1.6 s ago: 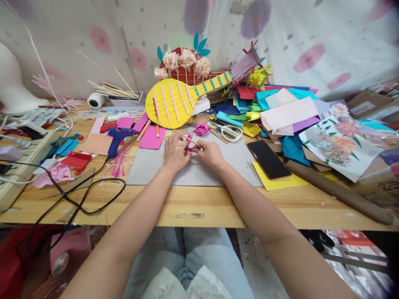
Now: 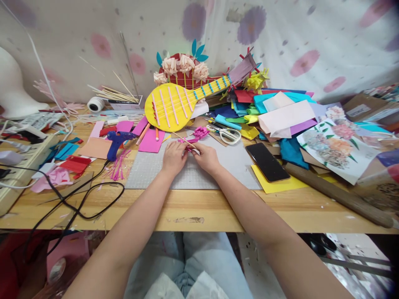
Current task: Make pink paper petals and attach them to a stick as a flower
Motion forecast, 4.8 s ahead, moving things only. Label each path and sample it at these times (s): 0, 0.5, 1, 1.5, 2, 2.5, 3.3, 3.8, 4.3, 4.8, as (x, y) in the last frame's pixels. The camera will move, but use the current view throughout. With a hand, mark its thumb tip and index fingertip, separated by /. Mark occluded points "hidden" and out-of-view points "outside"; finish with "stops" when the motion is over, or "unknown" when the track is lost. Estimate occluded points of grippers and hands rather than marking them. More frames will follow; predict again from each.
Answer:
thin wooden stick: (186, 142) (183, 144) (184, 144) (184, 145) (184, 145) (183, 145) (184, 145) (193, 145) (184, 154) (181, 161)
magenta crepe paper strip: (188, 147) (189, 147) (189, 147) (189, 147) (189, 147) (188, 149) (187, 152) (186, 151) (193, 135) (183, 142)
right hand: (193, 151)/(187, 147) (193, 151)/(187, 147) (193, 150)/(188, 147) (193, 151)/(187, 147) (193, 151)/(187, 147) (193, 151)/(190, 149) (191, 152)/(189, 149) (191, 154)/(195, 154) (197, 149)/(195, 145) (194, 153)/(187, 149)

